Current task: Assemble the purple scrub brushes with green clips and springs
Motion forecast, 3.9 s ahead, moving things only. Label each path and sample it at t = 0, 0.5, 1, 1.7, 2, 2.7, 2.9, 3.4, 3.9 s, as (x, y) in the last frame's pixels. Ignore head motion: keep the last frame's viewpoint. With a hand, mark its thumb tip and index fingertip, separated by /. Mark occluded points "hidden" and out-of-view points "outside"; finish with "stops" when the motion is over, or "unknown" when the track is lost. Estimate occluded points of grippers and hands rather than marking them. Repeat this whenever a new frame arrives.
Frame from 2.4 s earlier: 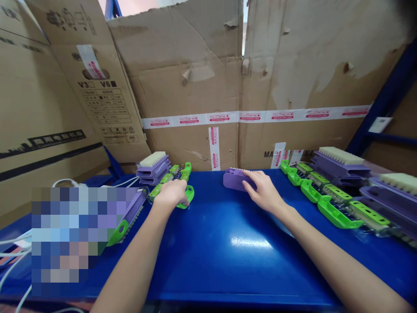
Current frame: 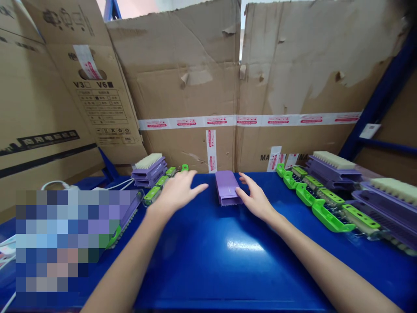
purple scrub brush body: (227, 187) (226, 189) (226, 197) (226, 197) (231, 193) (144, 201) (121, 203) (129, 206) (127, 206)
purple scrub brush body: hidden (123, 209) (163, 194) (217, 174) (209, 182) stops
green plastic clip: hidden (105, 240) (137, 226) (184, 204) (204, 195) stops
clear plastic cover: hidden (134, 194) hidden hidden hidden (214, 170) stops
left hand: (206, 186)/(197, 176) (125, 209)/(105, 200) unknown
right hand: (238, 187)/(238, 172) (228, 197)/(225, 180) (234, 189)/(231, 173) (242, 185)/(239, 175) stops

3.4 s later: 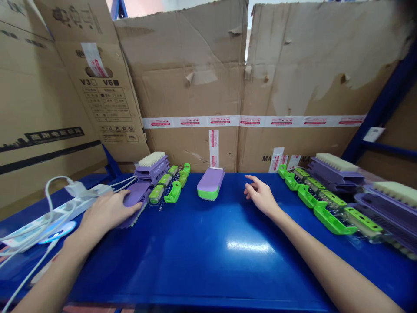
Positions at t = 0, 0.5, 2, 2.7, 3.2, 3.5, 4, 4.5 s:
purple scrub brush body: (211, 182) (211, 182) (211, 182) (225, 180) (224, 178) (222, 179) (219, 179) (215, 178)
clear plastic cover: (216, 170) (216, 170) (216, 170) (241, 178) (238, 178) (237, 179) (242, 183) (244, 182)
white lint roller: hidden hidden hidden (238, 175) (236, 176) (235, 177) (234, 178) (228, 176)
left hand: (141, 198)/(129, 192) (151, 156)/(142, 164) (157, 178)/(140, 173) (223, 187)/(225, 171) (225, 186)/(225, 167) (223, 186)/(222, 168) (220, 186)/(218, 166) (217, 184)/(213, 168)
right hand: (246, 184)/(243, 176) (247, 184)/(243, 176) (247, 184)/(243, 177) (243, 187)/(245, 168) (240, 186)/(232, 166) (241, 186)/(232, 167) (236, 189)/(243, 170) (252, 182)/(254, 173)

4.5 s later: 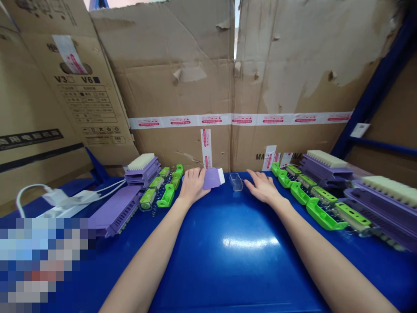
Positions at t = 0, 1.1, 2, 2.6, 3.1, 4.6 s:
white lint roller: (221, 177) (227, 180) (228, 180) (228, 180) (227, 180) (230, 166)
thin dark metal tool: hidden (241, 176) (241, 175) (240, 175) (239, 177) (252, 176)
left hand: (211, 185)/(206, 170) (227, 178)/(224, 172) (228, 179)/(227, 172) (229, 179)/(227, 173) (229, 178)/(227, 173) (234, 166)/(231, 161)
right hand: (246, 182)/(248, 172) (245, 178)/(240, 176) (245, 176)/(240, 176) (245, 177)/(240, 177) (244, 180)/(240, 181) (258, 183)/(253, 176)

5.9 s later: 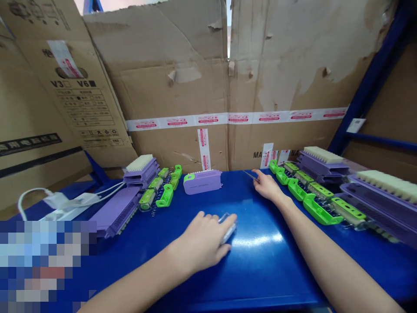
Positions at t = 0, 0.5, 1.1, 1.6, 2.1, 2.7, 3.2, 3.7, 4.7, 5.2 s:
purple scrub brush body: (203, 182) (203, 182) (203, 182) (203, 182) (203, 182) (207, 181) (219, 182) (221, 185) (225, 182) (225, 185)
green plastic clip: (190, 177) (190, 177) (190, 177) (190, 177) (190, 177) hidden hidden (210, 197) (195, 176) (174, 235)
clear plastic cover: (227, 227) (146, 232) (135, 228) (139, 214) (136, 217) (129, 222) stops
white lint roller: (229, 231) (144, 233) (133, 227) (139, 212) (136, 215) (132, 218) stops
left hand: (229, 246)/(236, 218) (146, 234)/(148, 217) (132, 237)/(138, 230) (138, 221)/(146, 216) (155, 211)/(154, 206) (209, 184)/(202, 176) (221, 191)/(218, 176) (213, 199)/(211, 172) (205, 183)/(196, 164) (174, 250)/(178, 230)
right hand: (255, 181)/(252, 171) (255, 182)/(252, 172) (254, 182)/(252, 172) (254, 182)/(251, 172) (254, 182)/(251, 172) (242, 181)/(239, 172) (230, 183)/(231, 174) (230, 196)/(231, 166) (230, 192)/(231, 166) (229, 192)/(234, 168)

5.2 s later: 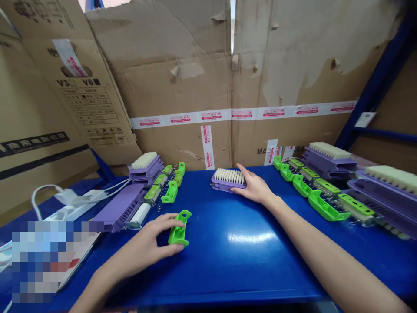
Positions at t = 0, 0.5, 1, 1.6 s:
green plastic clip: (180, 229) (160, 221) (163, 216) (163, 212)
left hand: (180, 244)/(184, 225) (161, 236)/(162, 224) (155, 229)/(167, 219) (164, 223)/(175, 209)

